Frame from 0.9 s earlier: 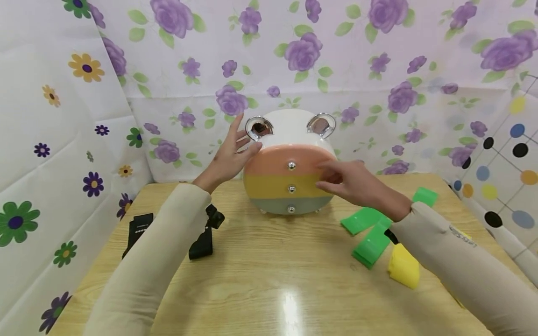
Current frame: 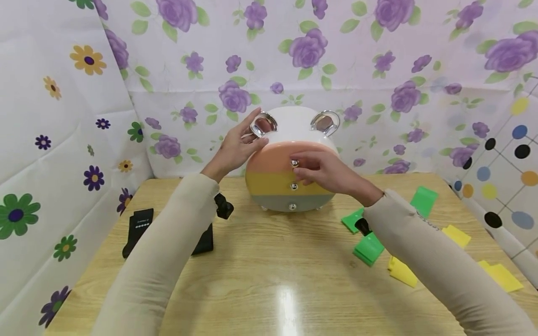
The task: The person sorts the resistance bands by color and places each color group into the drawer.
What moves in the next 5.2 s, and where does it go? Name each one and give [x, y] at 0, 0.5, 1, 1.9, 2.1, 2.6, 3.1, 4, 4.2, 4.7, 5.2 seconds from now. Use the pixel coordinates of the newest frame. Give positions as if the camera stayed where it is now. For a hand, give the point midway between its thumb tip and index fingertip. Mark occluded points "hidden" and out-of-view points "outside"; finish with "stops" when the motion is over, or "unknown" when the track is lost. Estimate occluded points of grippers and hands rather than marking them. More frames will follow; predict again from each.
pink drawer with silver knob: [294, 160] [294, 162] [294, 167] [295, 178] [295, 179] [297, 183] stops
green resistance band: [353, 220] [353, 220] [353, 220] [353, 220] [353, 220] [353, 220] [353, 220] [353, 220] [353, 220] [353, 220] [364, 213]
right hand: [287, 164] [287, 167] [288, 175] [291, 193] [291, 194] [291, 200] [315, 205] [369, 190] [372, 192] [380, 198] [379, 203]

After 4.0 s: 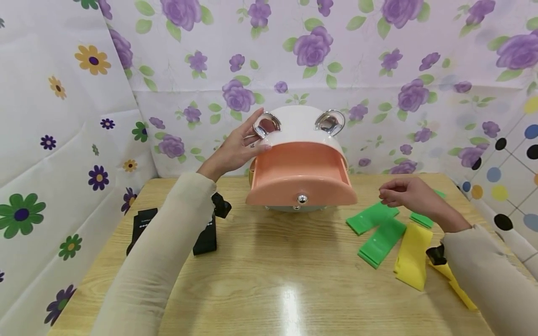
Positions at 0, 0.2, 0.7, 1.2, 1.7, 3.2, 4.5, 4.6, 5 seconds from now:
green resistance band: [372, 217] [372, 217] [372, 217] [370, 216] [372, 214] [378, 160] [327, 150] [326, 154] [316, 160]
right hand: [374, 191] [378, 192] [386, 199] [385, 204] [379, 197] [380, 135] [333, 125] [329, 131] [317, 147]

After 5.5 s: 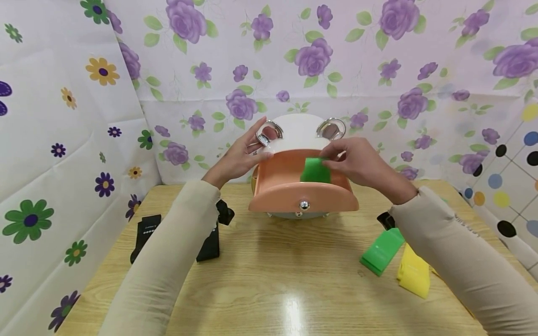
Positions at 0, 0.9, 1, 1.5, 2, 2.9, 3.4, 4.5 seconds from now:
green resistance band: [383, 251] [383, 251] [383, 251] [383, 251] [383, 251] [383, 251] [385, 247] [381, 229]
right hand: [318, 162] [358, 171] [362, 175] [379, 191] [386, 209] [391, 223] [389, 223] [377, 204]

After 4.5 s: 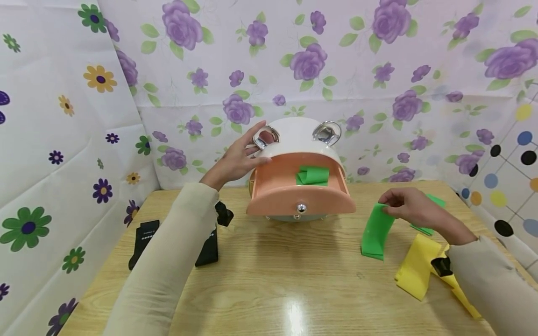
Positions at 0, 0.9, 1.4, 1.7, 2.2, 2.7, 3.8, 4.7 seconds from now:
green resistance band: [377, 231] [374, 199] [371, 181] [368, 170] [363, 151] [348, 149] [321, 170] [321, 170]
right hand: [374, 206] [373, 172] [369, 152] [366, 143] [362, 123] [348, 118] [316, 160] [335, 163]

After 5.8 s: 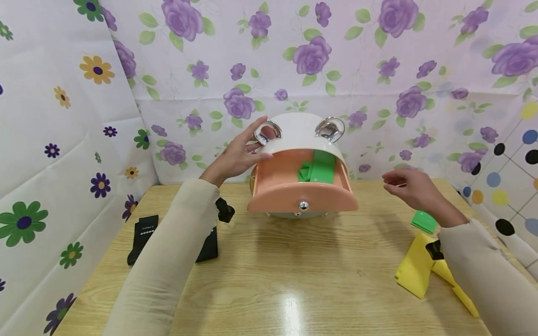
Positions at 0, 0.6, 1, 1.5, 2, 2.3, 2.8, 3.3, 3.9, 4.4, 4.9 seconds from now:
green resistance band: [425, 221] [425, 221] [425, 221] [425, 221] [431, 203] [432, 203] [413, 215] [392, 201] [385, 186] [381, 168] [381, 153]
right hand: [376, 182] [394, 201] [401, 208] [406, 216] [407, 221] [405, 222] [395, 202] [384, 183] [377, 162] [378, 143] [381, 126]

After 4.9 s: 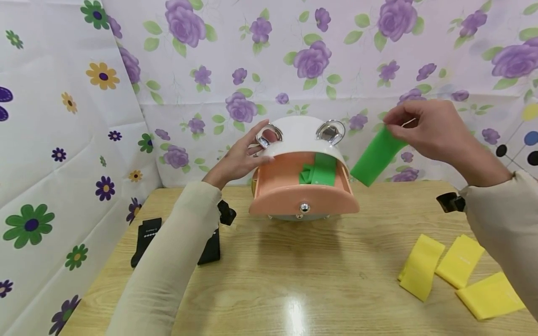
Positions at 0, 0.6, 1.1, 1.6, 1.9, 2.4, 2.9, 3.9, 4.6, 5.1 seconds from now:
green resistance band: [379, 155] [370, 147] [343, 154] [330, 165] [322, 171] [316, 177] stops
right hand: [381, 128] [374, 115] [350, 121] [329, 145] [321, 156] [314, 172] [324, 172] [301, 217] [298, 214] [297, 204]

